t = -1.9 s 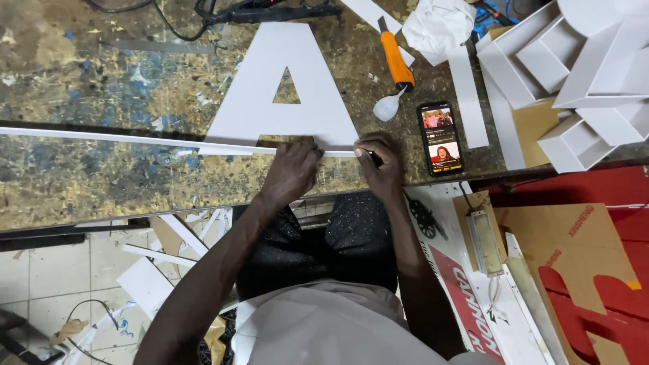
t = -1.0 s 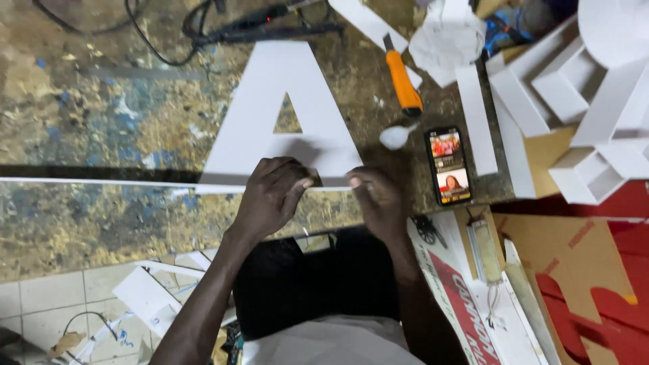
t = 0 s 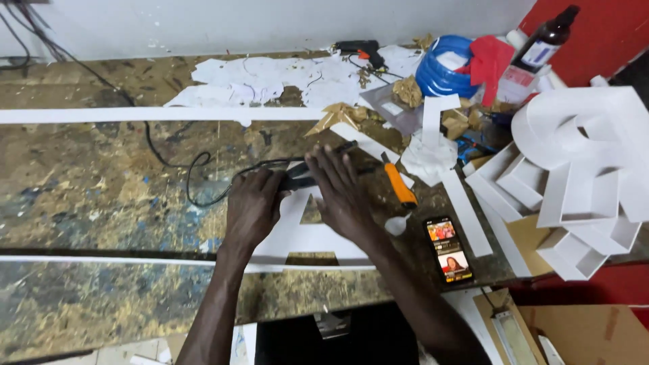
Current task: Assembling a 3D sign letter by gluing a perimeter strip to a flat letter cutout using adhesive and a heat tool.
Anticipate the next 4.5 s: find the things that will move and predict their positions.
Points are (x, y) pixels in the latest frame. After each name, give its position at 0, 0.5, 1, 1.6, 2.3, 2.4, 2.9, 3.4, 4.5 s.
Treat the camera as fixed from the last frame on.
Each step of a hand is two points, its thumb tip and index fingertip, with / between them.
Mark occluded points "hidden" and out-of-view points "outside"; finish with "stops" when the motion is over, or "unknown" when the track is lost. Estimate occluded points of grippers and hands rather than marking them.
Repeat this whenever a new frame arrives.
long white plastic strip: (188, 264) (188, 264) (203, 260) (214, 261) (227, 268) (229, 269) (240, 280) (246, 284) (247, 284)
black corded flat iron: (304, 174) (328, 206) (354, 199) (368, 213) (382, 252) (382, 252) (380, 265) (382, 270) (364, 258)
left hand: (291, 192)/(284, 174) (290, 247)/(291, 248) (325, 262)/(329, 250) (331, 267)/(333, 259) (329, 270)/(338, 245) (329, 270)/(337, 243) (326, 270)/(340, 239) (328, 272)/(342, 243) (332, 269)/(342, 254)
right hand: (317, 198)/(305, 158) (337, 237)/(337, 195) (344, 226)/(347, 194) (358, 238)/(362, 201) (349, 270)/(357, 242) (351, 273)/(359, 243) (349, 281)/(352, 248) (350, 286)/(353, 248) (338, 277)/(353, 238)

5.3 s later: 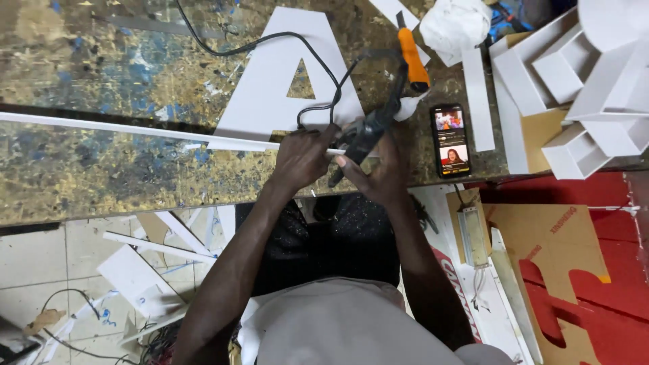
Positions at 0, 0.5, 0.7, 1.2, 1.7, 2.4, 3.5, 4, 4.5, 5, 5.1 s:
long white plastic strip: (188, 137) (170, 139) (167, 142) (165, 139) (162, 140) (163, 138) stops
right hand: (334, 158)/(353, 132) (343, 164)/(359, 128) (339, 166)/(359, 125) stops

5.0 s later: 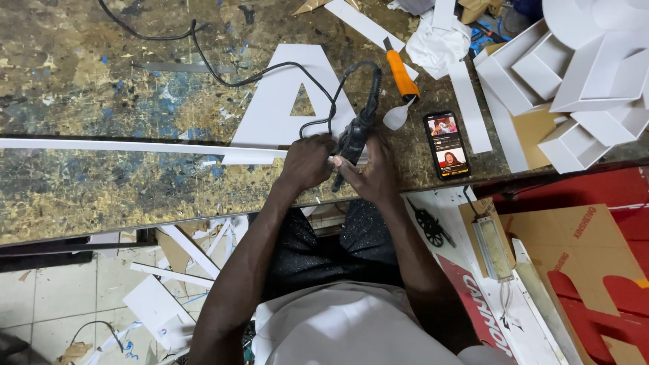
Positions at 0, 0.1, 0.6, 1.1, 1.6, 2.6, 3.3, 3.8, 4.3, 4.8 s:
white letter A cutout: (295, 124) (295, 124) (295, 124) (295, 124) (295, 124) (295, 124) (286, 98) (281, 103) (265, 116) (263, 127)
long white plastic strip: (185, 149) (184, 148) (184, 148) (185, 149) (187, 147) (198, 119) (203, 97) (198, 102) (195, 126) (201, 109)
left hand: (329, 164)/(333, 151) (328, 164)/(333, 150) (329, 163)/(332, 151) (329, 162)/(333, 152) (322, 163)/(330, 148) (298, 151)/(309, 132) (303, 138)/(306, 127) (298, 140)/(296, 124) (293, 152)/(293, 142) (300, 153)/(314, 143)
right hand: (339, 163)/(359, 125) (340, 161)/(358, 126) (339, 159)/(357, 125) (338, 160)/(355, 124) (337, 157)/(354, 122) (331, 161)/(349, 132) (336, 159)/(348, 130) (341, 155)/(350, 127) (341, 170)/(345, 139) (345, 165)/(350, 138)

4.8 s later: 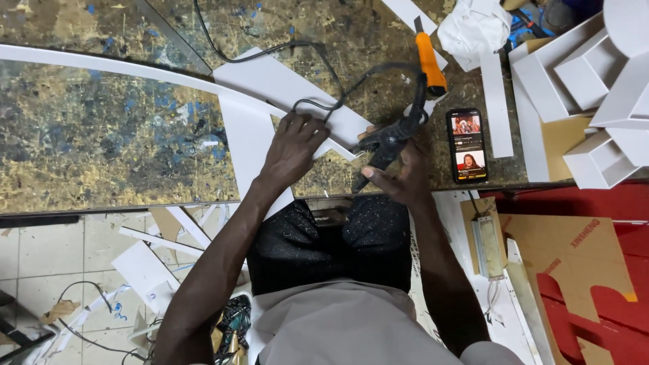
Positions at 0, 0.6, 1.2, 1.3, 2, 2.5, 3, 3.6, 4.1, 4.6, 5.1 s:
white letter A cutout: (272, 112) (272, 112) (278, 119) (279, 125) (295, 143) (296, 156) stops
long white plastic strip: (205, 85) (200, 81) (207, 87) (213, 102) (245, 127) (249, 119) (246, 120) (249, 126) stops
black corded flat iron: (388, 142) (359, 59) (327, 78) stops
left hand: (311, 144)/(328, 135) (319, 156)/(335, 132) (317, 156)/(335, 137) (318, 161)/(334, 142) (334, 157)/(337, 145) (337, 151)/(338, 146) (336, 152)/(336, 147) (327, 162)/(333, 152) (314, 164)/(332, 145) (337, 183)/(346, 180) (340, 176)/(348, 171)
right hand: (364, 168)/(371, 137) (347, 78)/(356, 26) (395, 124)/(400, 108) (387, 148)/(398, 129) (369, 156)/(369, 134) (362, 159)/(371, 131) stops

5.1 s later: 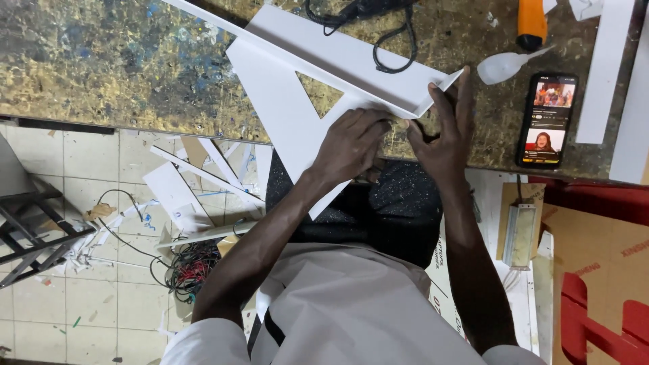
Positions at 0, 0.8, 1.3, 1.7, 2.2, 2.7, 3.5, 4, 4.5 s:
long white plastic strip: (279, 54) (289, 58) (288, 61) (288, 60) (287, 58) (283, 55) (303, 47) (298, 55) (292, 64)
small translucent glue bottle: (501, 68) (501, 68) (501, 68) (501, 68) (501, 68) (510, 69) (446, 75) stops
left hand: (381, 133)/(391, 128) (377, 109)/(388, 108) (370, 114)/(387, 109) (371, 112)/(383, 110) (370, 112)/(382, 109) (374, 111)/(382, 110) (394, 90)/(385, 99) (393, 104)/(386, 104) (386, 118)/(384, 115)
right hand: (411, 116)/(431, 85) (409, 116)/(437, 86) (413, 120)/(440, 87) (417, 117)/(440, 87) (495, 98)/(554, 75) (511, 68)/(528, 51) (433, 73)/(441, 60) (430, 74)/(440, 61) (431, 73)/(439, 54)

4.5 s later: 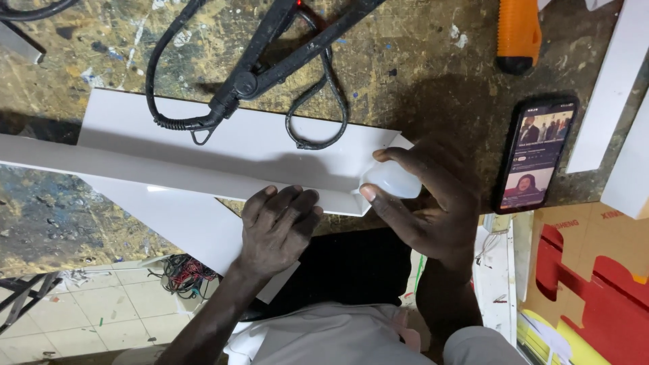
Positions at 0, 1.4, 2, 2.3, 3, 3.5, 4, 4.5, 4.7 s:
long white plastic strip: (172, 176) (154, 177) (143, 179) (143, 179) (150, 186) (146, 198) (141, 191) (111, 214) (106, 205)
small translucent glue bottle: (391, 179) (470, 149) stops
left hand: (325, 203)/(320, 209) (313, 199)/(320, 194) (306, 191)/(317, 185) (306, 191)/(318, 186) (305, 189)/(318, 188) (302, 205)/(307, 204) (301, 203)/(310, 196) (299, 198)/(311, 188) (298, 195)/(309, 185)
right hand: (367, 187)/(376, 158) (448, 167)/(526, 159) (352, 210)/(349, 213) (357, 209)/(361, 222) (357, 209)/(360, 232) (359, 208)/(345, 210) (360, 199)/(347, 195) (356, 238)/(341, 229) (365, 228)/(368, 220)

